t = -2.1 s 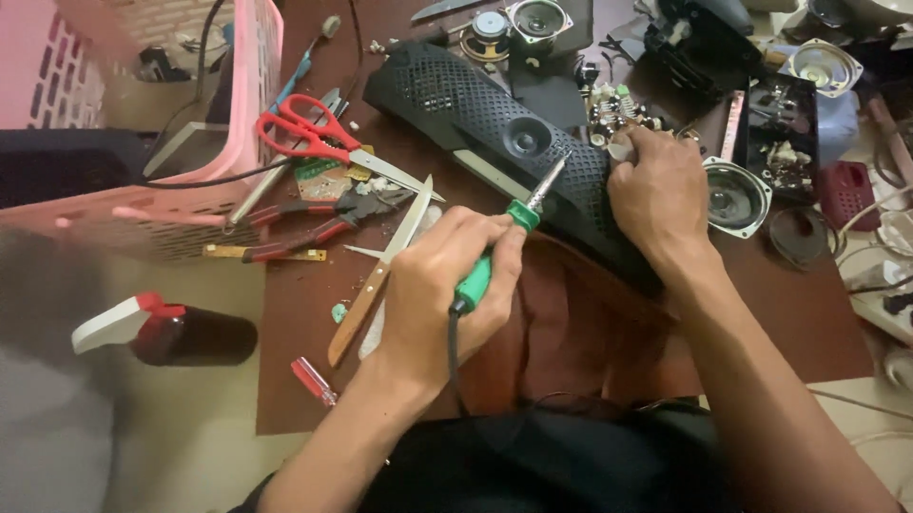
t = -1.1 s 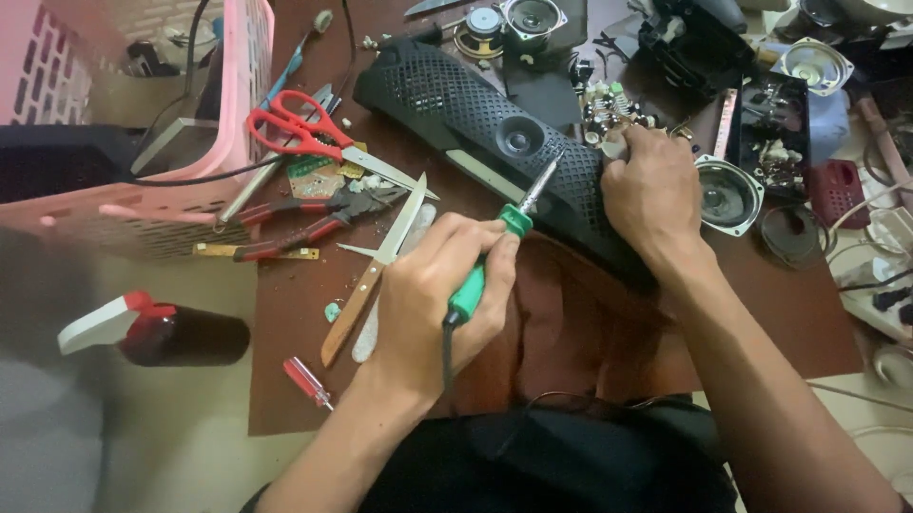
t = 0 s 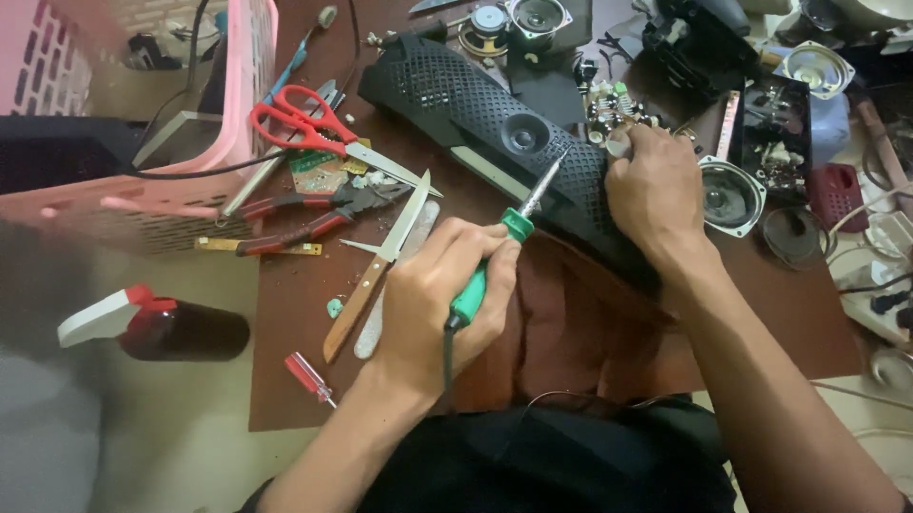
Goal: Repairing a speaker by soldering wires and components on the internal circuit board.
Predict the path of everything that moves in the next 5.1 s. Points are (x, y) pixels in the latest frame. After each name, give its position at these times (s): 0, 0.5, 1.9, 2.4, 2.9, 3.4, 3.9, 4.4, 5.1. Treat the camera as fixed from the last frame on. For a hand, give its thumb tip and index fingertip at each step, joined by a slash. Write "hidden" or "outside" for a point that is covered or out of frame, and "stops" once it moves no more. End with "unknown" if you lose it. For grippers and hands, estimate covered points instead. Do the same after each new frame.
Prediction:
green-handled soldering iron: (515, 228) (511, 233) (517, 230) (516, 224) (514, 229) (511, 231) (508, 239) (502, 248) (504, 247)
left hand: (509, 246)/(512, 254) (508, 251)/(508, 263) (514, 248)/(513, 256) (511, 241)/(512, 247) (509, 250)/(507, 255) (503, 250)/(508, 256) (500, 259)/(502, 262) (494, 268)/(496, 278) (497, 269)/(500, 276)

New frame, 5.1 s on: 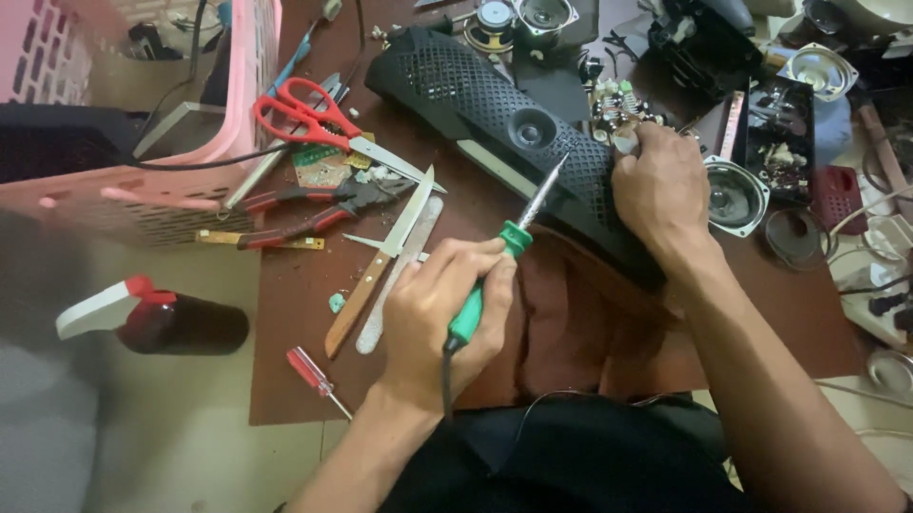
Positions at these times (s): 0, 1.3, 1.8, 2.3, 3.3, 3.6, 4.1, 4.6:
green-handled soldering iron: (512, 242) (519, 228) (532, 206) (520, 218) (510, 234) (506, 238) stops
left hand: (505, 264)/(508, 271) (514, 247)/(514, 253) (529, 218)/(526, 230) (513, 235)/(515, 239) (502, 253)/(503, 260) (496, 257)/(500, 264) (500, 259)/(502, 263) (499, 260)/(498, 278)
right hand: (640, 155)/(634, 169) (640, 149)/(625, 157) (639, 149)/(629, 157) (640, 146)/(629, 159) (640, 151)/(625, 158) (638, 146)/(626, 159) (640, 145)/(622, 157) (627, 144)/(623, 147)

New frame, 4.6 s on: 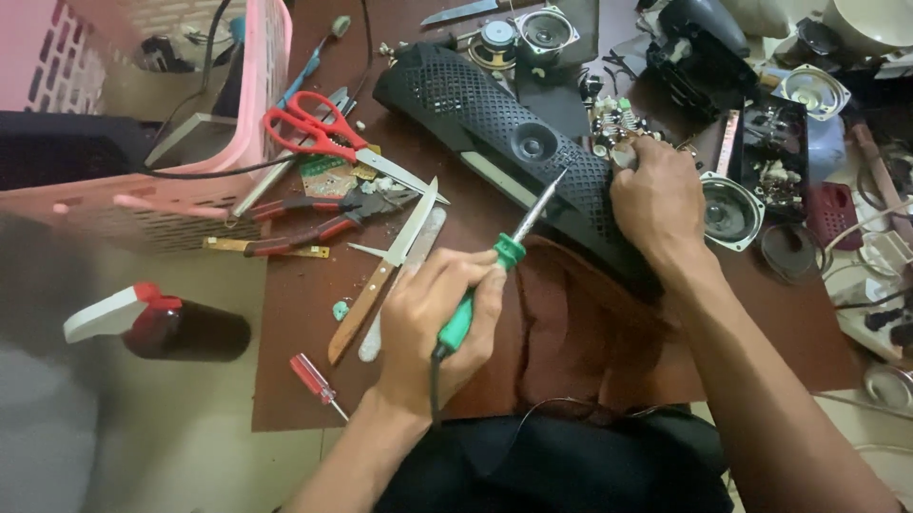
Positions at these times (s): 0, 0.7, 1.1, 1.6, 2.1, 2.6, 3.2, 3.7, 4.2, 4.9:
left hand: (502, 270)/(501, 287) (498, 279)/(497, 291) (495, 279)/(494, 291) (492, 280)/(491, 293) (492, 288)/(491, 285) (502, 273)/(500, 272) (491, 284)/(491, 285) stops

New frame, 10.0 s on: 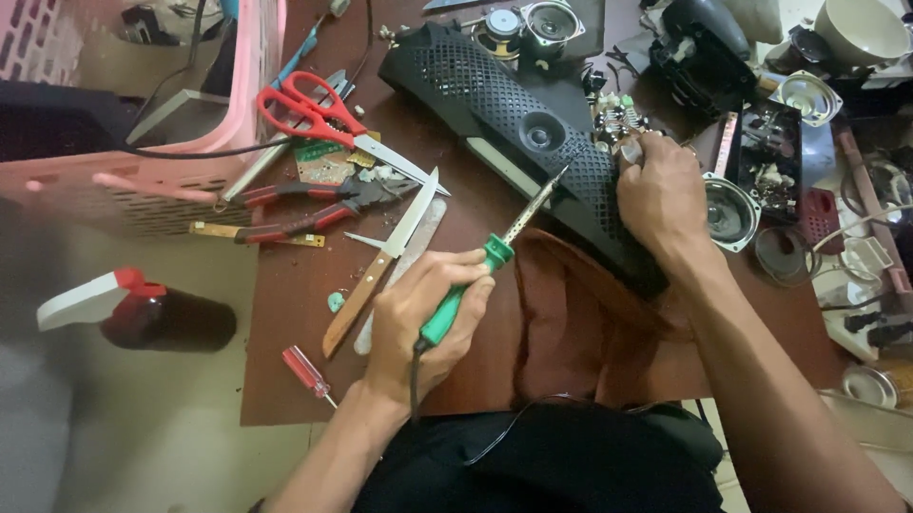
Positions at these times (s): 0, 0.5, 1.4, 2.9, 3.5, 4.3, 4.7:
green-handled soldering iron: (495, 254) (499, 246) (489, 261) (490, 252) (494, 248) (504, 231) (500, 241)
left hand: (490, 277)/(493, 278) (493, 270)/(492, 271) (484, 286)/(485, 284) (484, 277)/(483, 266) (492, 274)/(489, 264) (501, 254)/(499, 247) (496, 266)/(494, 260)

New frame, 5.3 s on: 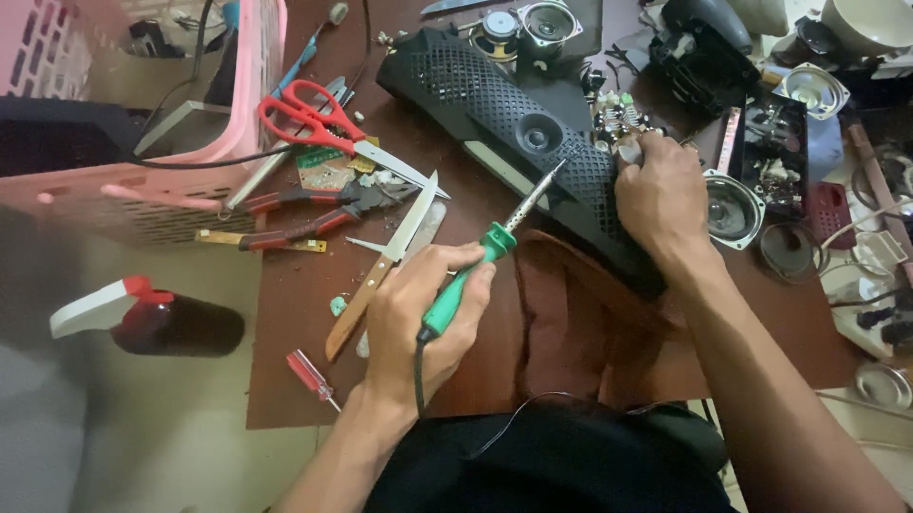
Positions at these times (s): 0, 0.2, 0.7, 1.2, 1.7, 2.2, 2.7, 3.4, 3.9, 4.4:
green-handled soldering iron: (498, 241) (506, 230) (503, 227) (505, 231) (514, 217) (510, 217) (519, 209) (519, 206) (518, 81) (536, 49)
left hand: (493, 265)/(491, 258) (503, 254)/(501, 249) (496, 250)/(494, 244) (499, 255)/(497, 250) (507, 238)/(502, 232) (499, 236)/(497, 232) (511, 228)/(508, 225) (512, 225)/(509, 221) (538, 136)/(528, 104) (552, 81)/(546, 56)
right hand: (631, 149)/(629, 157) (632, 148)/(629, 154) (634, 146)/(632, 154) (633, 145)/(631, 153) (633, 144)/(632, 156) (631, 143)/(630, 157) (630, 149)/(629, 156) (631, 147)/(631, 159) (675, 135)/(671, 141) (608, 149)/(619, 148)

